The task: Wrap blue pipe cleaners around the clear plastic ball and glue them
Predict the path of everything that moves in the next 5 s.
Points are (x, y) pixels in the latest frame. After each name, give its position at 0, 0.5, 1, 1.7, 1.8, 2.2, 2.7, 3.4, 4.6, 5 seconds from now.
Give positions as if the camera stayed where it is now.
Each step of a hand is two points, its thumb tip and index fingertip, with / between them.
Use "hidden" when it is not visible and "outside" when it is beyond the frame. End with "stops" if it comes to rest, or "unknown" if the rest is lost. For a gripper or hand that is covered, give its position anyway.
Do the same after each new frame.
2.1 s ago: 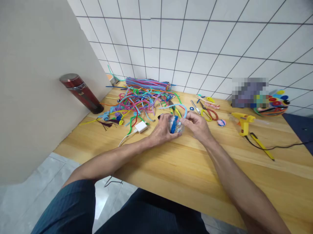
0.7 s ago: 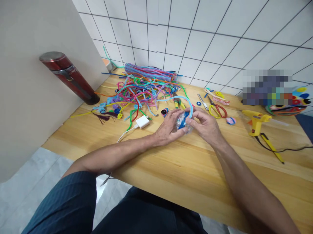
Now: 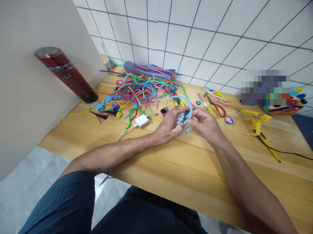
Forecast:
light blue pipe cleaner: (182, 97) (182, 98) (183, 97) (184, 98) (182, 99) (187, 98) (188, 99) (200, 104) (196, 96) (198, 95)
left hand: (183, 125)/(186, 113) (185, 126)/(188, 113) (184, 126)/(188, 114) (186, 127)/(187, 114) (186, 127)/(187, 114) (185, 127)/(186, 115) (186, 128)/(189, 114) (185, 128)/(187, 115) (187, 131)/(188, 117) (186, 130)/(187, 116)

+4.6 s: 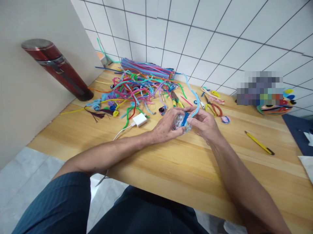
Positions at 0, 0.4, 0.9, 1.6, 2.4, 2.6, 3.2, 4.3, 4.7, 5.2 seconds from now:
light blue pipe cleaner: (195, 95) (196, 95) (198, 95) (203, 103) (211, 108) (213, 106) (221, 105) (230, 120) (227, 119) (222, 108)
right hand: (187, 119)/(186, 115) (187, 120)/(188, 117) (189, 121)/(190, 118) (188, 121)/(190, 120) (192, 122)/(193, 122) (191, 120)/(194, 121) (188, 120)/(192, 122) (183, 121)/(186, 121) (183, 120)/(187, 119) (188, 112)/(191, 120)

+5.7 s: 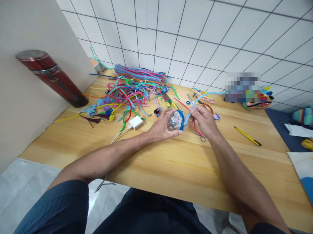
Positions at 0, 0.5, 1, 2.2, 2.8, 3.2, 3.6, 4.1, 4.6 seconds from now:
light blue pipe cleaner: (203, 96) (200, 102) (216, 103) (221, 121) stops
small metal scissors: (202, 136) (202, 136) (202, 136) (202, 136) (202, 136) (198, 134) (195, 132) (202, 129) (194, 115)
right hand: (189, 107)/(190, 116) (182, 119)/(186, 120) (202, 118)/(206, 119) (198, 123)/(195, 122) (204, 123)/(202, 120) (198, 124)/(197, 123) (193, 131)/(193, 131) (203, 126)/(202, 128) (192, 116)/(192, 117)

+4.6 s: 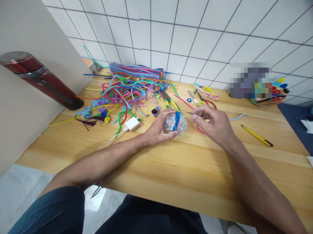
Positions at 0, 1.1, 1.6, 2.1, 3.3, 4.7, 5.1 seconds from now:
small metal scissors: (195, 114) (185, 123) (185, 124) (186, 123) (186, 127) stops
yellow hot glue gun: outside outside outside outside (232, 113) (202, 133) (200, 136)
right hand: (192, 116)/(192, 117) (184, 123)/(183, 126) (184, 124)/(183, 127) (184, 124)/(183, 126) (244, 115)/(239, 110) (204, 132)/(196, 125) (203, 134)/(195, 126)

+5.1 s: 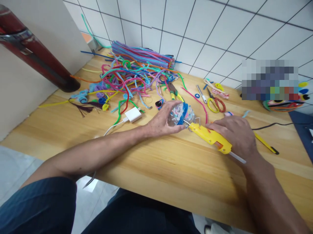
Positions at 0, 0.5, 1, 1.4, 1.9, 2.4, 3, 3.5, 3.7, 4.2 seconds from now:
right hand: (211, 134)/(203, 124) (213, 136)/(204, 125) (213, 133)/(204, 125) (213, 133)/(205, 126) (212, 131)/(207, 129) (211, 132)/(207, 129) (213, 133)/(206, 128) (214, 131)/(207, 126) (215, 132)/(207, 126) (213, 136)/(205, 128)

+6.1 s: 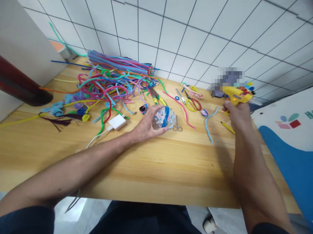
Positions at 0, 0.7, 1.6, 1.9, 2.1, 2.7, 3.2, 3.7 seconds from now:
light blue pipe cleaner: (206, 122) (206, 122) (206, 122) (210, 122) (207, 121) (209, 110) (194, 104) (194, 105)
yellow hot glue gun: (237, 96) (220, 101) stops
right hand: (224, 103)/(223, 102) (217, 106)/(219, 105) (206, 130)/(210, 133) (208, 130)/(211, 134) (211, 134)/(211, 131) (191, 121)/(194, 125) (169, 118)/(175, 116) (166, 120)/(173, 117)

